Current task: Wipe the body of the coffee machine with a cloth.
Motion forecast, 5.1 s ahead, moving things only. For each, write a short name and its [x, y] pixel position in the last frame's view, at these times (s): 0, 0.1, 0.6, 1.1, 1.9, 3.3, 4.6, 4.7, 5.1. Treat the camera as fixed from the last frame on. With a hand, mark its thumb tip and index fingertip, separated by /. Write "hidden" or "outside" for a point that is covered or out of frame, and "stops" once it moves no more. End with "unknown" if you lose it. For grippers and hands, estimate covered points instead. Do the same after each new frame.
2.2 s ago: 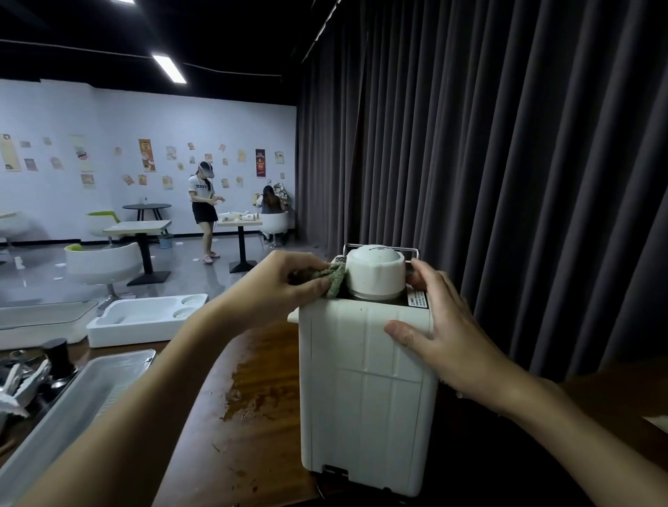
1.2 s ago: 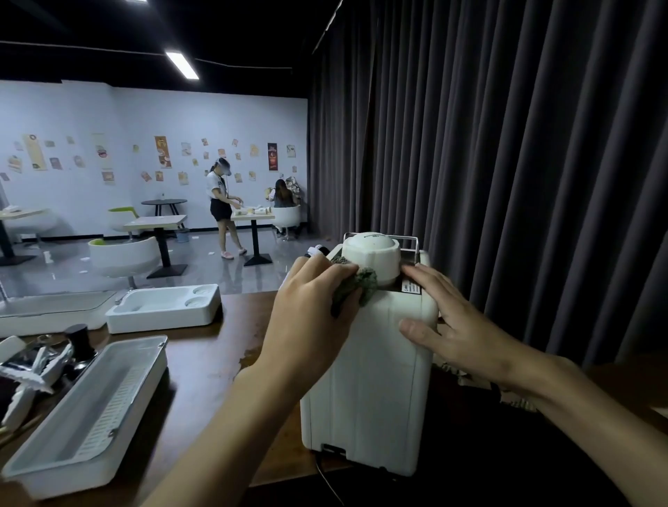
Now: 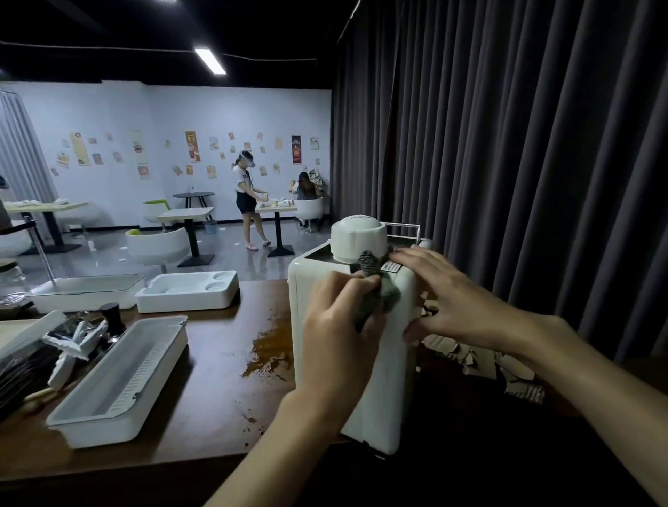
white coffee machine: [360, 335] [357, 336] [334, 334] [317, 314] [339, 307] [301, 311] [313, 313] [316, 312] [320, 310]
green cloth: [374, 287] [359, 285] [287, 301] [253, 266] [291, 266] [309, 244] [321, 292] [296, 300] [358, 294]
left hand: [372, 308]/[371, 281] [358, 304]/[357, 279] [291, 296]/[288, 277] [260, 268]/[261, 255] [296, 260]/[296, 246] [310, 222]/[291, 223] [272, 249]/[288, 238] [282, 261]/[287, 239] [286, 282]/[279, 238]
right hand: [399, 338]/[385, 252] [382, 337]/[380, 253] [339, 301]/[340, 241] [363, 288]/[366, 236] [373, 241]/[353, 234] [300, 251]/[300, 201] [325, 295]/[321, 281] [297, 301]/[295, 288] [360, 299]/[362, 287]

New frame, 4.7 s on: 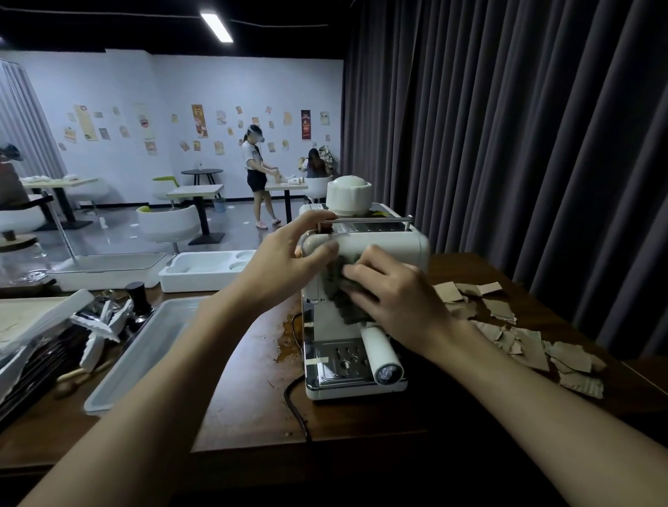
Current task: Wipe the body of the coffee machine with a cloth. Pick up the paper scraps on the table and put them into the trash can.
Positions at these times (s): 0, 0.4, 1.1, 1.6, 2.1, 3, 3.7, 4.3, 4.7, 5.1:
white coffee machine: [355, 296] [357, 294] [339, 284] [351, 290] [331, 283] stops
green cloth: [344, 284] [410, 279] [385, 275] [422, 302] [450, 367] [430, 380] stops
left hand: [335, 241]/[338, 217] [338, 265]/[329, 216] [313, 258]/[307, 209] [372, 273]/[370, 242] [454, 391]/[453, 384] outside outside [617, 456]/[600, 444] [566, 417]/[561, 410] [554, 418]/[542, 404]
right hand: [351, 286]/[349, 272] [416, 284]/[420, 271] [386, 270]/[394, 262] [421, 301]/[430, 283] [456, 367]/[461, 346] outside outside outside [608, 390]/[589, 374] [577, 385]/[571, 383]

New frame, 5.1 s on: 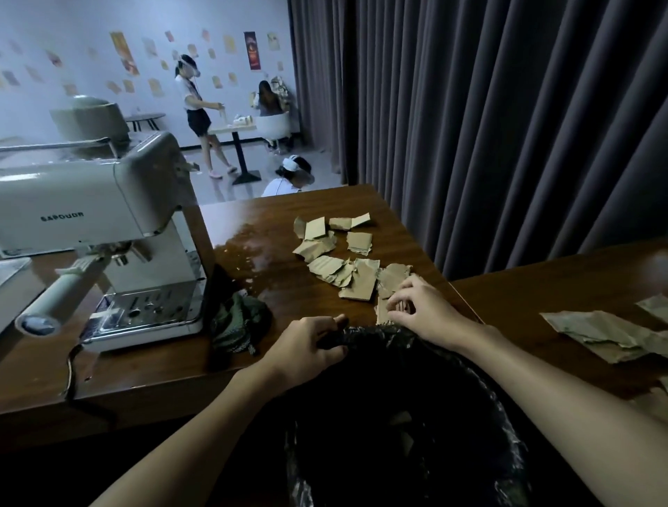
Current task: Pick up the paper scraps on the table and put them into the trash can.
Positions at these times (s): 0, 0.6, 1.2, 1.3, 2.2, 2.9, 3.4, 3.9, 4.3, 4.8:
brown cardboard scrap: [389, 312] [391, 332] hidden hidden hidden hidden hidden hidden hidden hidden
brown cardboard scrap: hidden hidden [382, 291] [382, 291] [391, 286] [398, 278] [408, 443] stops
long cardboard scrap: [360, 279] [360, 279] [360, 279] [360, 279] [360, 279] [360, 279] [352, 287] [377, 291] [387, 289] [417, 493]
brown cardboard scrap: hidden hidden hidden hidden hidden hidden hidden [356, 282] [356, 282] [375, 289]
right hand: [385, 311]/[384, 310] [395, 304]/[384, 299] [388, 283]/[389, 273] [385, 281]/[389, 283] [395, 281]/[385, 268] [408, 297]/[394, 273] [359, 297]/[348, 275] [370, 300]/[372, 252] [388, 272]/[389, 256] [382, 302]/[373, 283]

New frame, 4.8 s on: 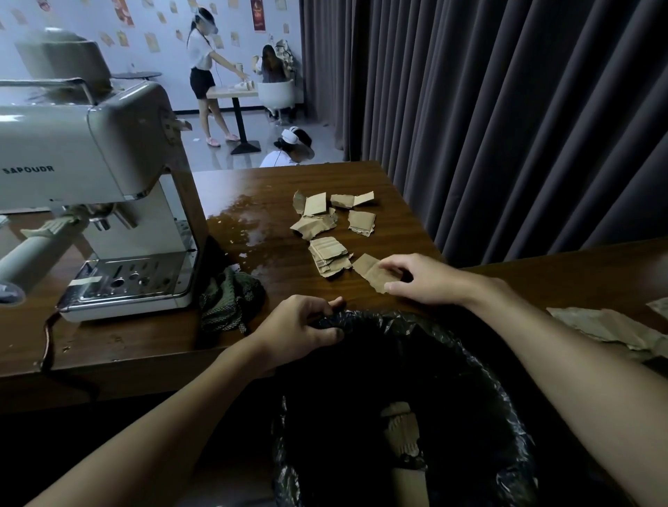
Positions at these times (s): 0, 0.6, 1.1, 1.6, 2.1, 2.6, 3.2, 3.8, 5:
trash can with black liner: [403, 413] [408, 419] [410, 415] [410, 411] [408, 413] [408, 415] [391, 412] [390, 408] [387, 402]
brown cardboard scrap: [376, 272] [399, 271] hidden hidden hidden hidden hidden hidden hidden
brown cardboard scrap: [328, 249] [328, 249] [324, 249] [344, 262] [370, 264] hidden hidden hidden hidden
brown cardboard scrap: [334, 267] [334, 267] [334, 267] [334, 267] [334, 267] [347, 281] [359, 281] [344, 388] hidden
square cardboard scrap: [361, 222] [361, 222] [361, 222] [361, 222] [361, 222] [361, 222] [361, 222] [361, 222] [372, 263]
left hand: [342, 329]/[338, 328] [341, 330]/[330, 327] [341, 328]/[330, 328] [341, 328]/[332, 329] [341, 330]/[330, 329] [340, 332]/[328, 331] [324, 328]/[313, 330] stops
right hand: [383, 286]/[374, 266] [400, 264]/[392, 250] [339, 266]/[326, 239] [347, 272]/[352, 261] [375, 255]/[364, 244] [353, 272]/[346, 267] [366, 290]/[355, 252] [361, 261]/[350, 255] [372, 251]/[361, 242]

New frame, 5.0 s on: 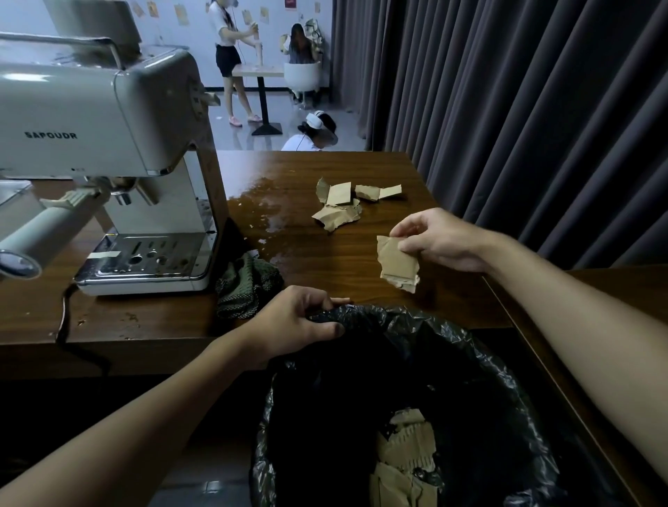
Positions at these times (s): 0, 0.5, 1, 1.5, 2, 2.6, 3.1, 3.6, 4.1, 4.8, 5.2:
trash can with black liner: [405, 413] [408, 411] [404, 402] [404, 409] [405, 403] [398, 384] [401, 398] [403, 418] [400, 422] [397, 414] [404, 414]
brown cardboard scrap: [336, 216] [333, 217] [335, 235] [379, 266] [403, 394] [390, 413] stops
folded cardboard scrap: [335, 192] [335, 192] [335, 192] [335, 192] [335, 192] [333, 201] [363, 245] [411, 252] hidden hidden hidden
small cardboard scrap: hidden hidden [344, 207] [344, 207] [344, 207] [359, 240] [372, 268] [397, 282] [396, 277] [375, 345] hidden
right hand: [399, 250]/[388, 238] [347, 243]/[341, 214] [333, 224]/[330, 222] [373, 258]/[370, 257] [354, 232]/[346, 222] [331, 224]/[333, 211] [358, 256]/[358, 224] [418, 233]/[411, 224] [398, 283]/[390, 260] [391, 292]/[369, 294] [375, 232]/[376, 213]

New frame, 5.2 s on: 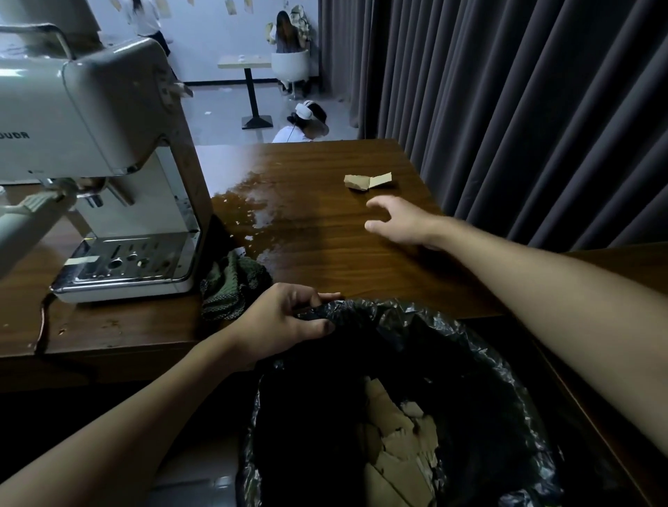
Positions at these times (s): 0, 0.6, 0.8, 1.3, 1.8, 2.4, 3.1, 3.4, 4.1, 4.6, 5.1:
trash can with black liner: [399, 410] [393, 387] [396, 392] [393, 416] [389, 444] outside outside outside outside outside [495, 506]
bent cardboard strip: [367, 181] [361, 188] [358, 196] [379, 243] [426, 250] hidden hidden hidden hidden hidden hidden
left hand: [327, 328]/[312, 329] [333, 325]/[320, 324] [330, 328]/[316, 328] [336, 325]/[316, 326] [337, 327]/[320, 329] [455, 370]/[454, 372] [574, 435]/[578, 438] [574, 435]/[587, 430] [564, 414]/[577, 411] [561, 407]/[578, 404] [565, 405]/[593, 391]
right hand: [365, 223]/[365, 203] [347, 199]/[358, 190] [352, 197]/[359, 206] [378, 251]/[379, 237] [413, 271]/[426, 244] [551, 434]/[554, 392] outside outside outside outside outside

